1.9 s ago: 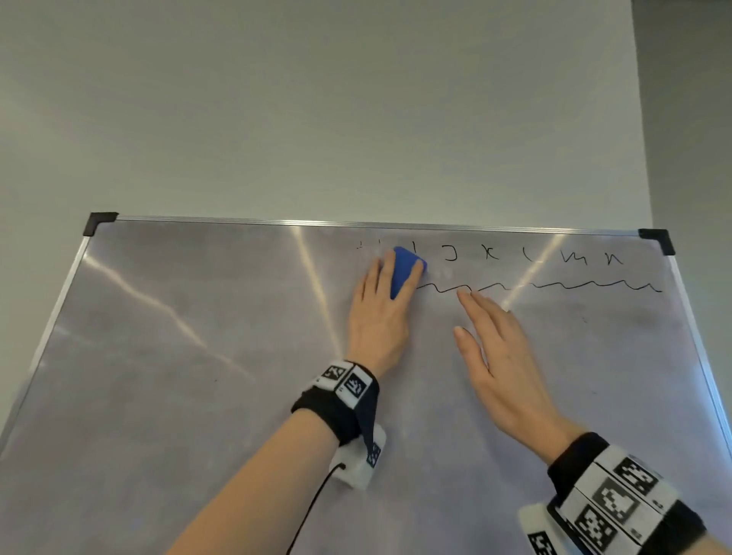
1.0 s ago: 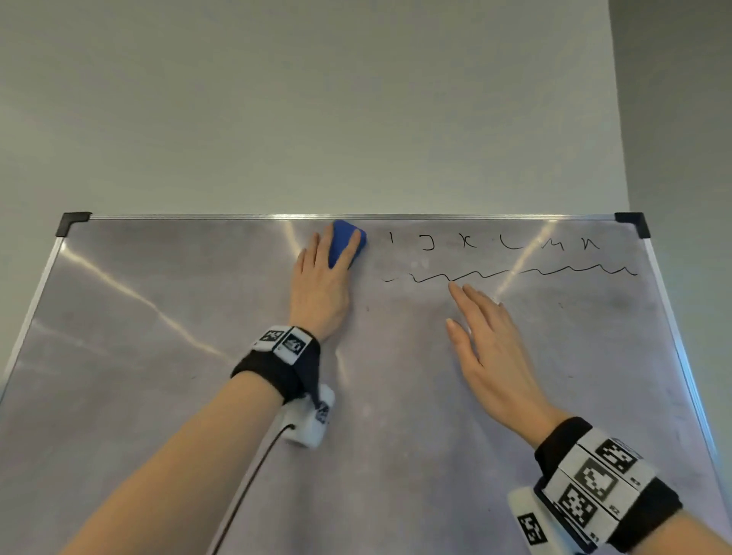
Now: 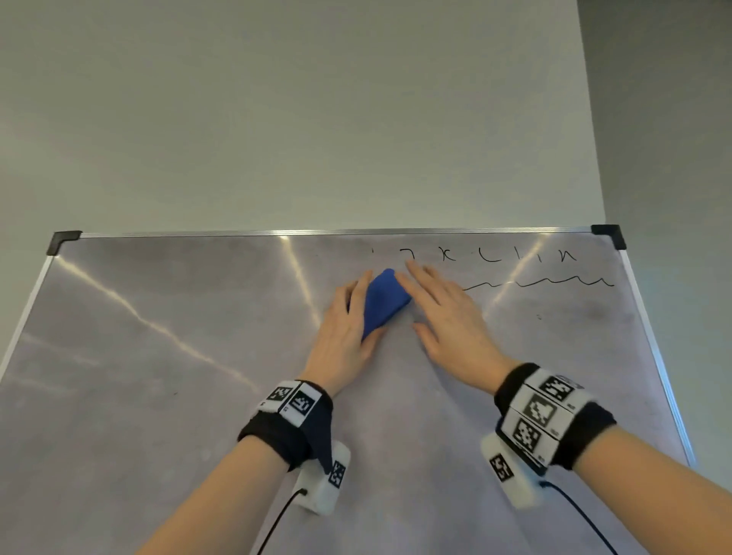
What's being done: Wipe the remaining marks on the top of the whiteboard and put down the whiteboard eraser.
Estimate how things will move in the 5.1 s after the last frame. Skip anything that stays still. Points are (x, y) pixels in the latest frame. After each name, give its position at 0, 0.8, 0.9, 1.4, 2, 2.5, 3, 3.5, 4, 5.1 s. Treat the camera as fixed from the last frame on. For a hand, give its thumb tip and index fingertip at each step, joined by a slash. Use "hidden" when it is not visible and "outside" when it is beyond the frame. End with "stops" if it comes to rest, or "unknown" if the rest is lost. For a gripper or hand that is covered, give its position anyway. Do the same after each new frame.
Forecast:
blue whiteboard eraser: (383, 301) (390, 262) (375, 256) (383, 258) (369, 263) (390, 302) (441, 277) (503, 293) (458, 297) (545, 258)
left hand: (381, 326)/(366, 272) (351, 287)/(334, 255) (351, 287)/(335, 256) (350, 285)/(335, 254) (350, 284)/(335, 254) (348, 284)/(335, 252) (354, 287)/(339, 256) (379, 286)/(358, 255) (402, 283)/(385, 256) (458, 299)/(434, 268)
right hand: (420, 324)/(401, 273) (385, 278)/(391, 242) (371, 269)/(373, 234) (377, 274)/(391, 241) (364, 278)/(373, 244) (394, 319)/(394, 288) (437, 293)/(442, 262) (498, 309)/(512, 277) (456, 322)/(461, 286) (539, 270)/(557, 246)

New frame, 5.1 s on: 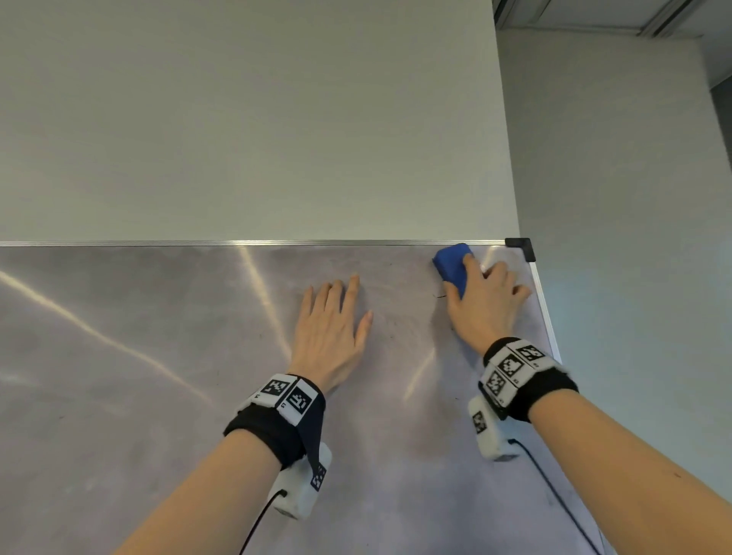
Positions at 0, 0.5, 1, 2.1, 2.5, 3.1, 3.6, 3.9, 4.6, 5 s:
blue whiteboard eraser: (457, 270) (503, 282) (481, 283) (416, 317) (429, 340) (376, 346) (482, 321) (479, 293) (410, 370) (397, 479)
left hand: (367, 311)/(351, 280) (370, 308)/(351, 279) (370, 307)/(351, 279) (369, 308)/(350, 280) (368, 311)/(351, 283) (306, 323)/(291, 291) (339, 336)/(323, 309) (341, 335)/(323, 305) (339, 348)/(322, 312) (366, 441)/(367, 406)
right hand: (452, 282)/(469, 258) (499, 294)/(517, 273) (478, 297)/(494, 271) (417, 335)/(426, 301) (422, 366)/(441, 335) (373, 377)/(385, 337) (477, 336)/(497, 311) (474, 305)/(495, 284) (408, 399)/(422, 357) (389, 505)/(409, 435)

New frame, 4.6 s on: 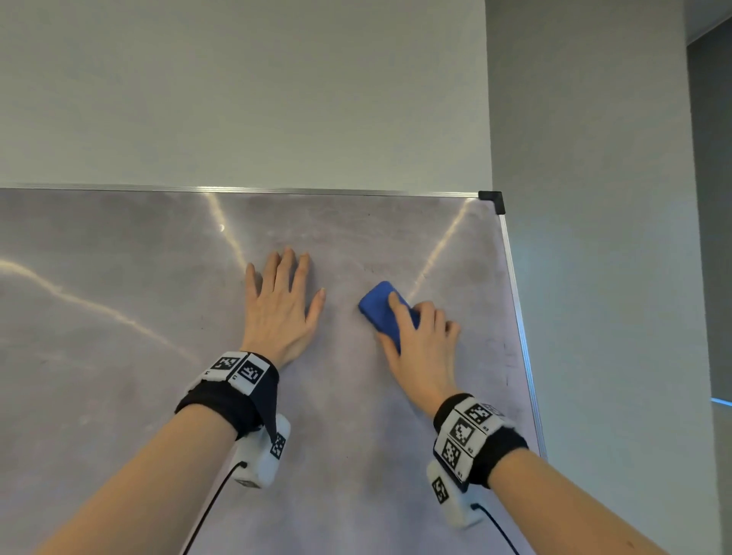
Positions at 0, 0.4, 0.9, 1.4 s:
blue whiteboard eraser: (387, 312) (373, 403) outside outside
left hand: (321, 292)/(302, 259) (347, 372)/(347, 344) outside outside
right hand: (384, 338)/(397, 301) (367, 423)/(384, 368) outside outside

